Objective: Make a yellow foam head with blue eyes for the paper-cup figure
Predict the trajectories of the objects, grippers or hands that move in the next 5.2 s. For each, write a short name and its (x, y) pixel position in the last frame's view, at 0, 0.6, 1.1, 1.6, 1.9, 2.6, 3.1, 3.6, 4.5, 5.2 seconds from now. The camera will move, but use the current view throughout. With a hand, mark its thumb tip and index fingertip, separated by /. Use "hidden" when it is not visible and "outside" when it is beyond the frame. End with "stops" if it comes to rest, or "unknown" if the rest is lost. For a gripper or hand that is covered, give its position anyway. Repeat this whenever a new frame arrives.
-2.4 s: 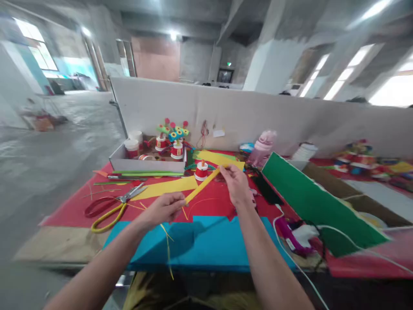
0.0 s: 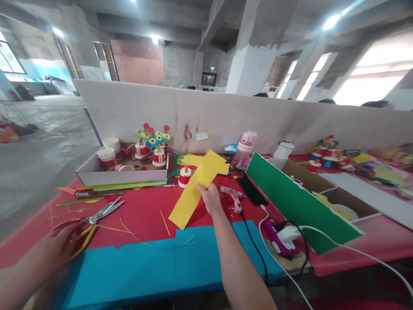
wide yellow foam strip: (197, 188) (201, 187) (201, 187) (202, 185) (196, 185) (212, 179) (205, 181) (202, 182) (201, 184) (204, 185)
red and yellow handled scissors: hidden hidden (151, 183) (163, 194) (161, 195) (167, 204) stops
right hand: (197, 183)/(194, 179) (202, 182)/(203, 178) (203, 180)/(202, 176) (202, 180)/(201, 177) (192, 188)/(191, 181) (204, 181)/(206, 175) (198, 183)/(200, 176) (195, 184)/(198, 177) (197, 183)/(200, 176) (207, 180)/(209, 173)

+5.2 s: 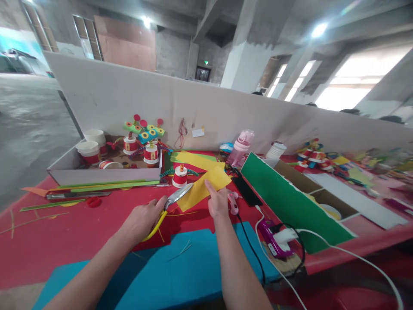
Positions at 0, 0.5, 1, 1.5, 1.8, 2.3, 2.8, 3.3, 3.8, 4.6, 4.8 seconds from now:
right hand: (207, 182)/(208, 173) (203, 183)/(206, 175) (200, 183)/(204, 175) (198, 183)/(201, 176) (196, 184)/(198, 177) (196, 184)/(198, 177) (197, 184)/(199, 176) (205, 182)/(208, 173) (199, 184)/(202, 175) stops

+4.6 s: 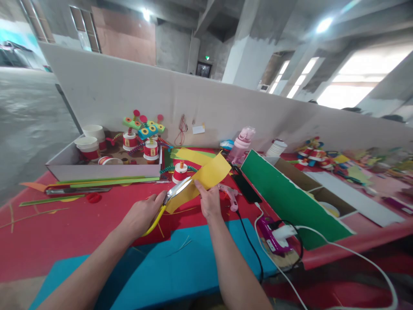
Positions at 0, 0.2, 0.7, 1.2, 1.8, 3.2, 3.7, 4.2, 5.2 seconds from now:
wide yellow foam strip: (199, 183) (198, 185) (196, 188) (201, 181) (197, 183) (197, 182) (195, 182) (195, 182) (191, 189)

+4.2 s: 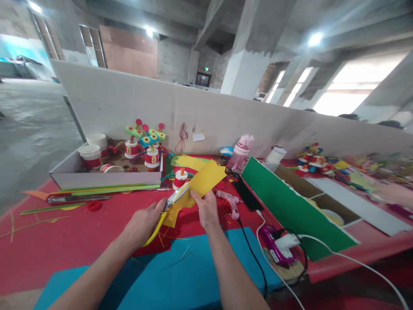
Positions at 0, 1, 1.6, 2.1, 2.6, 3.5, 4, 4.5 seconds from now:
wide yellow foam strip: (195, 189) (191, 197) (191, 197) (191, 198) (189, 200) (187, 202) (186, 205) (184, 206)

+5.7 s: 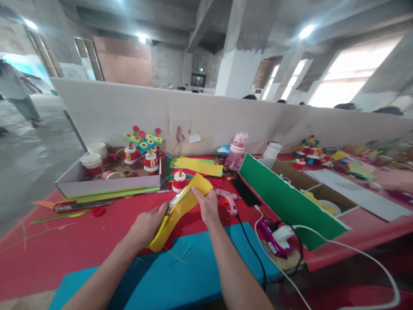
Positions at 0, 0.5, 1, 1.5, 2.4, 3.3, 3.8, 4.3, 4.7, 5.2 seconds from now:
wide yellow foam strip: (183, 205) (180, 206) (181, 205) (181, 204) (178, 207) (175, 211) (171, 214) (195, 204) (183, 202) (198, 246)
red and yellow handled scissors: (166, 214) (166, 213) (166, 214) (167, 215) (166, 214) (166, 214) (152, 212) (118, 244) (72, 288) (72, 288)
tapered yellow foam offcut: hidden hidden hidden hidden hidden hidden (187, 211) (205, 264) stops
left hand: (163, 220)/(168, 207) (164, 217)/(167, 206) (163, 220)/(167, 208) (164, 220)/(168, 210) (163, 219)/(167, 209) (165, 218)/(167, 209) (146, 216)/(151, 203) unknown
right hand: (194, 188)/(194, 180) (188, 190)/(190, 181) (189, 190)/(190, 182) (194, 188)/(197, 177) (188, 192)/(191, 180) (187, 191)/(190, 180) (197, 182)/(197, 174) (210, 164)/(203, 157) (183, 182)/(168, 171) (243, 187)/(237, 175)

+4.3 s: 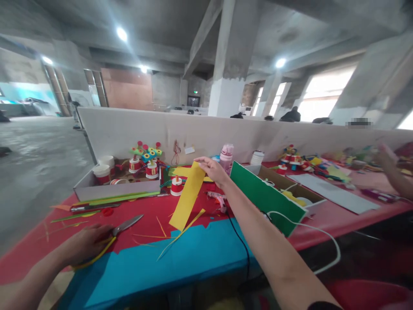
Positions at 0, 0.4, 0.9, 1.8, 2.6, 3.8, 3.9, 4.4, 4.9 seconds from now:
wide yellow foam strip: (188, 195) (178, 184) (190, 223) (179, 257) (179, 267) (175, 251) (171, 249) (167, 247) (169, 250)
red and yellow handled scissors: (129, 226) (99, 251) stops
right hand: (198, 165)/(193, 161) (177, 166)/(169, 163) (221, 179)/(218, 172) (183, 243)/(176, 225) (194, 244)/(176, 268) (181, 280)/(173, 255) (179, 283)/(177, 251) (180, 270)/(178, 252) (181, 269)/(179, 252)

